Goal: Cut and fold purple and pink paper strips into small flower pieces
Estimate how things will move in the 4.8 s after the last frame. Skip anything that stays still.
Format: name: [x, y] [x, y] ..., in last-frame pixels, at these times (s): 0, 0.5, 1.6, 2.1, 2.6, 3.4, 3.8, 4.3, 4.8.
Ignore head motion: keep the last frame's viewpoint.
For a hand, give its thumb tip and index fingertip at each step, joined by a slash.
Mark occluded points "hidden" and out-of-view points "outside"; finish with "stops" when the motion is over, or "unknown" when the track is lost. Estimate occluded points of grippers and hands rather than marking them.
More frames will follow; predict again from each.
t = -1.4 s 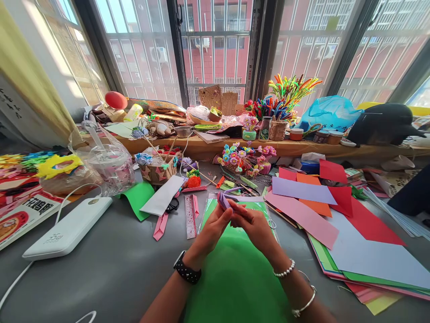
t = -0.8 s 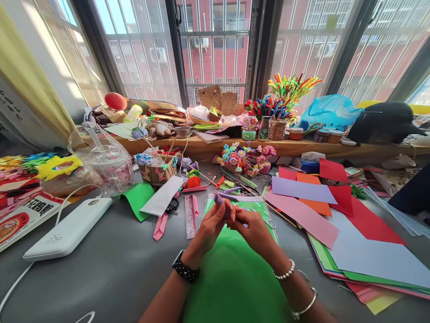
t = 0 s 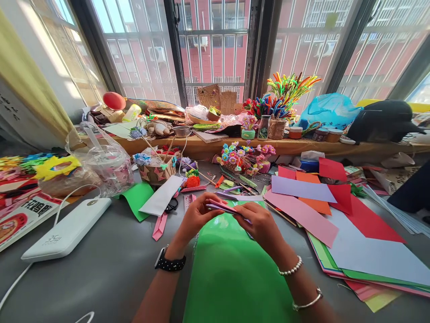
left hand: [224, 212]/[220, 203] [225, 211]/[222, 208] [227, 212]/[228, 208] [228, 213]/[228, 210] [227, 208]/[227, 204] stops
right hand: [235, 214]/[231, 213] [236, 217]/[234, 208] [237, 215]/[233, 207] [238, 215]/[234, 209] [241, 210]/[238, 205] [243, 208]/[239, 205] [243, 208]/[239, 205] [242, 208]/[238, 203] [241, 214]/[237, 203]

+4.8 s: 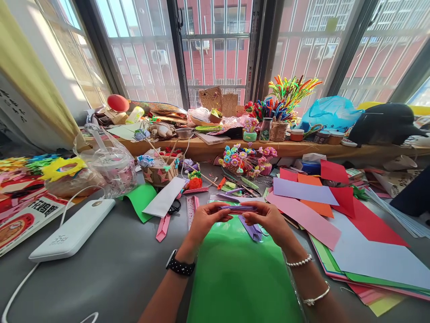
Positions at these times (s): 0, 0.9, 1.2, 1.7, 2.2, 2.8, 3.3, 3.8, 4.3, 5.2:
bundle of folded purple and pink paper pieces: [235, 209] [234, 213] [236, 214] [234, 213] [235, 215] [234, 213] [232, 211] [232, 213] [240, 222] [240, 230]
left hand: [231, 211]/[229, 206] [233, 213]/[233, 209] [234, 212]/[232, 211] [235, 216]/[234, 209] [233, 214]/[232, 212] [232, 212]/[231, 207] [234, 212]/[241, 207] [234, 212]/[238, 209] [244, 222]/[247, 228] [240, 227]/[245, 238]
right hand: [244, 216]/[240, 205] [241, 212]/[238, 210] [242, 211]/[238, 210] [243, 212]/[239, 210] [240, 215]/[236, 210] [240, 215]/[234, 212] [235, 216]/[231, 220] [234, 217]/[229, 221] [242, 211]/[236, 213] [242, 216]/[233, 199]

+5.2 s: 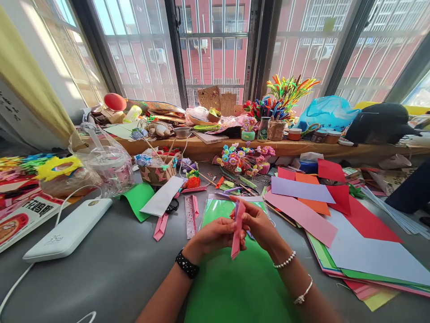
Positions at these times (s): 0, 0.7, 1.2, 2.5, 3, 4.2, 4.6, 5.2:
bundle of folded purple and pink paper pieces: [238, 228] [238, 214] [240, 218] [240, 216] [238, 218] [225, 215] [226, 212] [218, 210]
left hand: [238, 225]/[243, 236] [241, 219]/[238, 227] [240, 213]/[240, 233] [238, 216]/[230, 233] [238, 217]/[232, 235] [222, 197]/[229, 209] [228, 201]/[232, 213] [220, 197]/[223, 209]
right hand: [239, 214]/[231, 198] [235, 212]/[232, 199] [238, 211]/[234, 203] [244, 200]/[233, 208] [241, 206]/[235, 213] [235, 206]/[233, 210] [228, 223]/[230, 232] [230, 217]/[228, 223]

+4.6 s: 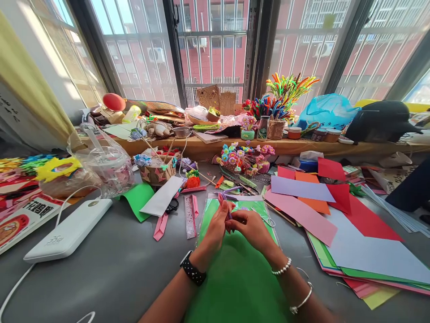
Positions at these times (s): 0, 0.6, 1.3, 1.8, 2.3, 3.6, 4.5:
bundle of folded purple and pink paper pieces: [225, 211] [218, 209] [176, 186] [143, 188] [184, 187] [199, 200] [226, 200]
folded pink paper piece: [193, 189] [193, 189] [193, 189] [193, 189] [197, 188] [247, 201] [241, 207]
left hand: [228, 200]/[231, 212] [219, 197]/[222, 209] [181, 180]/[183, 196] [160, 186]/[152, 201] [192, 190]/[190, 190] [206, 199]/[203, 198] [239, 205]/[235, 209]
right hand: [227, 222]/[229, 231] [229, 216]/[227, 222] [244, 216]/[248, 213] [245, 213]/[248, 217] [248, 211]/[248, 213] [247, 198]/[244, 204] [240, 203]/[242, 209]

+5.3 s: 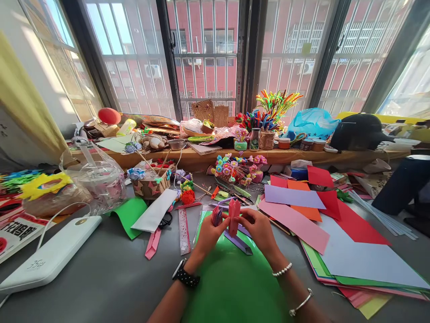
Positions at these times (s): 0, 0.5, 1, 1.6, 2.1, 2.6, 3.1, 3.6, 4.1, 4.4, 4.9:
bundle of folded purple and pink paper pieces: [217, 216] [218, 217] [225, 221] [216, 214] [204, 207] [184, 208] [207, 228] [219, 212] [214, 215] stops
folded pink paper piece: hidden hidden hidden hidden hidden [193, 209] [223, 241] [229, 220] [231, 219] [230, 223] [230, 219]
left hand: [232, 219]/[230, 223] [232, 215]/[234, 221] [232, 219]/[229, 227] [233, 217]/[231, 222] [217, 208]/[216, 211] [194, 212]/[194, 213] [218, 230]/[211, 242] [228, 217]/[225, 222] [228, 214]/[225, 225] [229, 216]/[233, 218] [230, 215]/[232, 221]

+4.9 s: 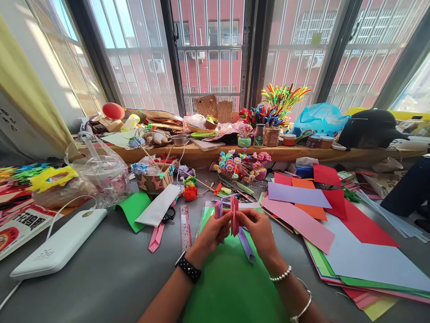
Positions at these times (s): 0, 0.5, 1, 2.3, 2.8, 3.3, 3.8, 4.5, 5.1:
bundle of folded purple and pink paper pieces: [219, 211] [221, 212] [221, 213] [150, 230] [147, 243] [220, 213] [217, 213] [214, 213] [220, 215]
folded pink paper piece: [156, 237] [156, 237] [156, 237] [157, 240] [157, 247] [231, 212] [229, 215] stops
left hand: [233, 212]/[235, 218] [235, 213]/[231, 223] [237, 214]/[236, 222] [156, 231]/[148, 240] [163, 242]/[154, 255] [232, 214]/[223, 227] [231, 213]/[223, 227] [228, 213]/[225, 226] [234, 218]/[230, 227]
right hand: [237, 212]/[234, 215] [236, 212]/[239, 217] [235, 213]/[234, 220] [230, 223]/[230, 225] [230, 221]/[230, 225] [235, 216]/[234, 219] [233, 217]/[232, 221] [231, 219]/[230, 223] [233, 222]/[235, 228]

